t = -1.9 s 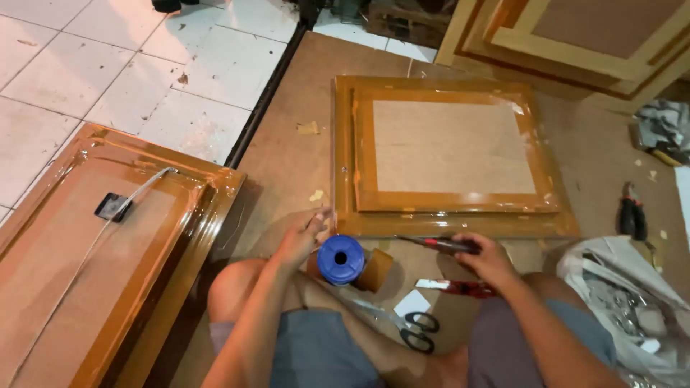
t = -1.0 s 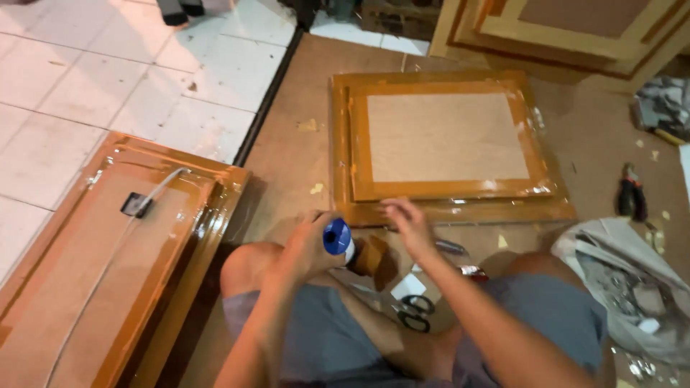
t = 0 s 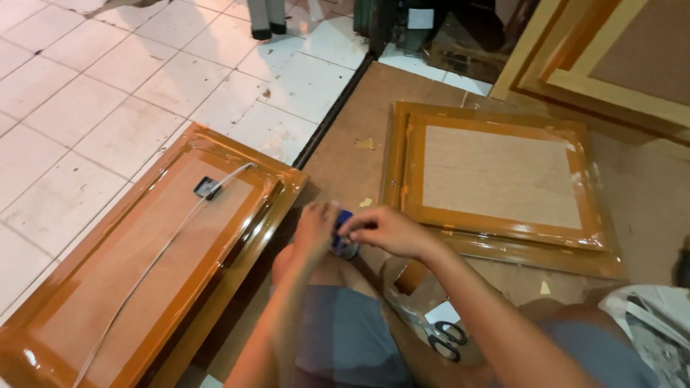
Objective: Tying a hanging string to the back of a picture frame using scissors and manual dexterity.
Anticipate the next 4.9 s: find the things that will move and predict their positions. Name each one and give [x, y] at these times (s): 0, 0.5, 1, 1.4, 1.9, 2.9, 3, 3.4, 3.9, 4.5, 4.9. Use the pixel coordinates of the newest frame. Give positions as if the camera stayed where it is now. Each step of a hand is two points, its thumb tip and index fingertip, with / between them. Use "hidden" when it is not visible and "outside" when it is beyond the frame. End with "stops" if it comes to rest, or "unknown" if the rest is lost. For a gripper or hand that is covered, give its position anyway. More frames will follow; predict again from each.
blue spool of white string: [344, 234] [307, 215] stops
length of white string: [366, 212] [345, 153] [364, 128] [423, 124] [523, 140] [500, 189] [500, 189] [409, 200] [364, 268] [337, 174] [374, 141]
left hand: [337, 201]/[331, 205] [327, 164]/[338, 160] [265, 135]/[273, 142] [279, 121]/[284, 130] [379, 115]/[377, 124] [378, 168]/[378, 170] [380, 167]/[380, 168] [365, 188]/[367, 188] [331, 185]/[333, 187] [317, 174]/[323, 174] [361, 133]/[367, 129]
right hand: [350, 236]/[340, 230] [361, 151]/[360, 131] [463, 128]/[461, 114] [572, 129]/[567, 127] outside [675, 223]/[678, 219] outside [474, 127]/[473, 117] [319, 144]/[299, 169] [348, 178]/[359, 185] [355, 167]/[339, 148]

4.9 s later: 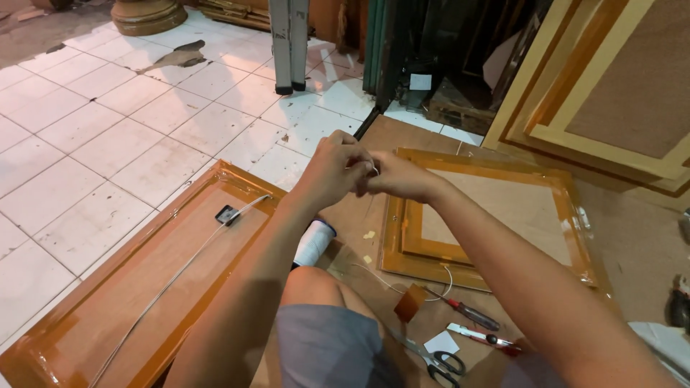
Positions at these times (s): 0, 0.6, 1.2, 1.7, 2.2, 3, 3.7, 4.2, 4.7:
length of white string: [375, 170] [387, 148] [442, 164] [430, 236] [403, 177] [433, 259] [430, 266] stops
black-handled scissors: [429, 360] [429, 360] [429, 360] [429, 360] [429, 360] [429, 360] [424, 350] [425, 350] [437, 321]
left hand: [364, 163]/[369, 161] [381, 160]/[381, 159] [316, 181]/[321, 186] [394, 181]/[398, 187] [337, 196]/[337, 194] [403, 237]/[407, 232] [407, 299]/[407, 300] [407, 303]/[406, 303] [394, 287]/[397, 295]
right hand: [359, 191]/[346, 176] [397, 120]/[402, 120] [583, 142]/[588, 142] [396, 177]/[390, 195] [474, 152]/[475, 160] [449, 305]/[448, 300] [430, 374]/[426, 350] [432, 368]/[432, 352] [436, 334]/[449, 330]

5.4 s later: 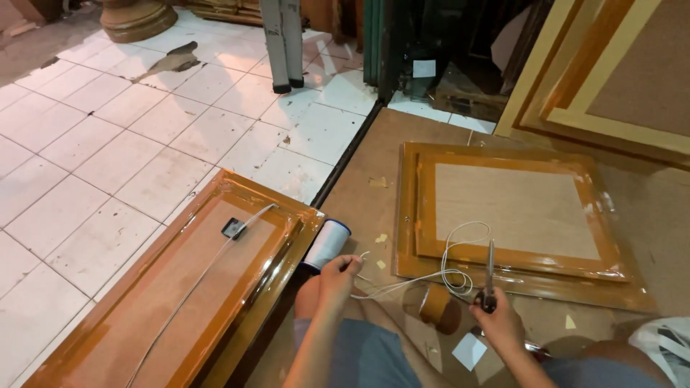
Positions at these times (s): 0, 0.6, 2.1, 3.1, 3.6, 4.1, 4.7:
length of white string: [444, 272] [402, 286] [446, 243] [428, 266] [430, 265] [432, 260] [432, 259]
black-handled scissors: [489, 285] [435, 250] [393, 237] [377, 278] [355, 250] [354, 237] [351, 234]
left hand: [360, 260]/[363, 262] [354, 262]/[357, 265] [354, 259]/[357, 263] [331, 228]/[337, 232] [333, 227]/[337, 234] [340, 227]/[340, 236] [339, 226]/[342, 230]
right hand: [470, 307]/[479, 296] [434, 261]/[428, 244] [420, 237]/[375, 261] [393, 280]/[360, 293] [361, 249]/[343, 261] [364, 234]/[348, 251] [361, 226]/[347, 249]

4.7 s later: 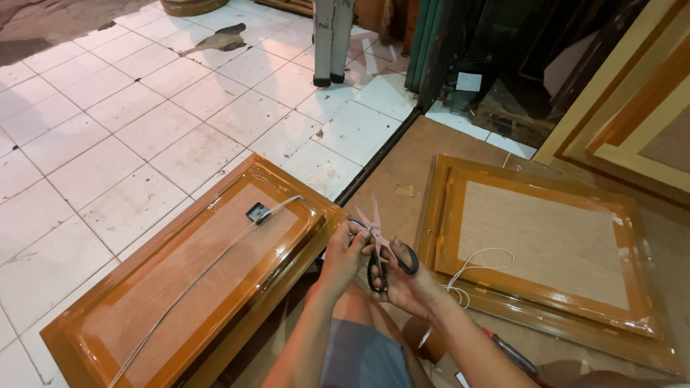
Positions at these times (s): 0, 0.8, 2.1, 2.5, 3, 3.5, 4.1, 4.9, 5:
length of white string: [455, 280] [461, 274] [483, 257] stops
black-handled scissors: [381, 242] [390, 238] [410, 254] [411, 252] [413, 255] [414, 255] [413, 253] [418, 255] [421, 254]
left hand: [366, 231]/[368, 235] [364, 239]/[369, 243] [388, 235]/[387, 235] [389, 235]/[388, 233] [390, 238]/[390, 236] [394, 241]/[395, 238] [394, 238]/[395, 234] [400, 236]/[401, 231] [404, 234]/[404, 229]
right hand: [390, 235]/[373, 255] [381, 234]/[370, 241] [400, 288]/[407, 251] [402, 286]/[410, 256] stops

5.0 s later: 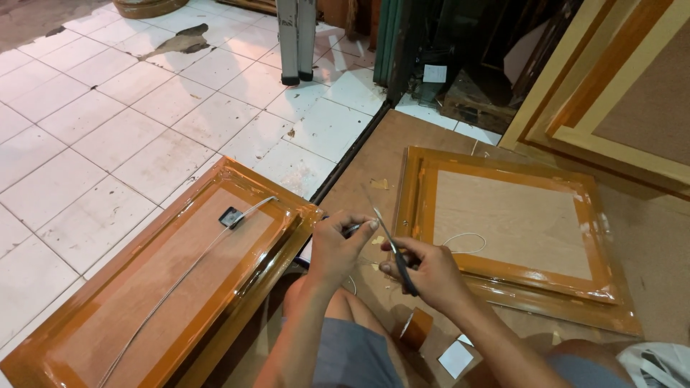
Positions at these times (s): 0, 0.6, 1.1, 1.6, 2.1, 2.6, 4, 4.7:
length of white string: [455, 238] [424, 264] [426, 273] [427, 276] [428, 279] [403, 239] [356, 254] [409, 199]
black-handled scissors: [391, 242] [422, 277] [445, 305] [445, 312] [444, 319] stops
left hand: [375, 224]/[375, 220] [339, 209]/[343, 210] [349, 211]/[347, 211] [354, 206]/[354, 205] [358, 213]/[358, 213] [375, 219]/[375, 218] [265, 183]/[262, 189] [290, 186]/[286, 184]
right hand: [378, 272]/[381, 248] [425, 298]/[428, 280] [461, 329]/[453, 324] [460, 327]/[454, 324] [429, 320]/[438, 322] [428, 221]/[416, 221] [487, 206]/[474, 210] [519, 172]/[510, 173]

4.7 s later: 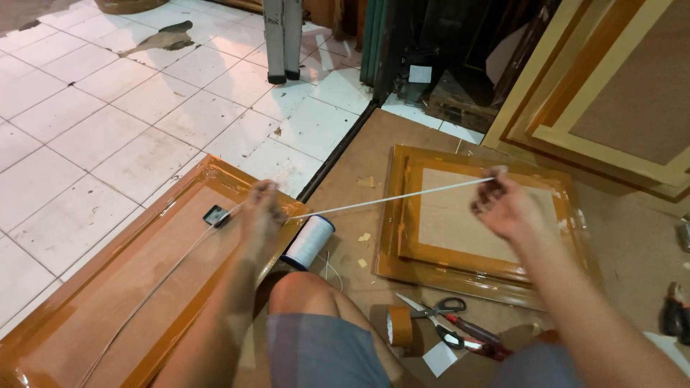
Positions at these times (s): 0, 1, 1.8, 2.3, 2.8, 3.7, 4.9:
length of white string: [394, 198] [375, 256] [384, 204] [410, 214] [434, 199] [470, 219] [425, 232]
left hand: [274, 185]/[271, 183] [191, 205]/[194, 202] [338, 194]/[339, 192] [233, 198]/[234, 197] [307, 188]/[305, 187] [406, 213]/[405, 213] [384, 227]/[394, 227]
right hand: [500, 171]/[491, 172] [568, 192]/[564, 187] [448, 172]/[441, 175] [572, 180]/[587, 183] [628, 221]/[630, 216] [429, 230]/[428, 233] [400, 224]/[399, 225]

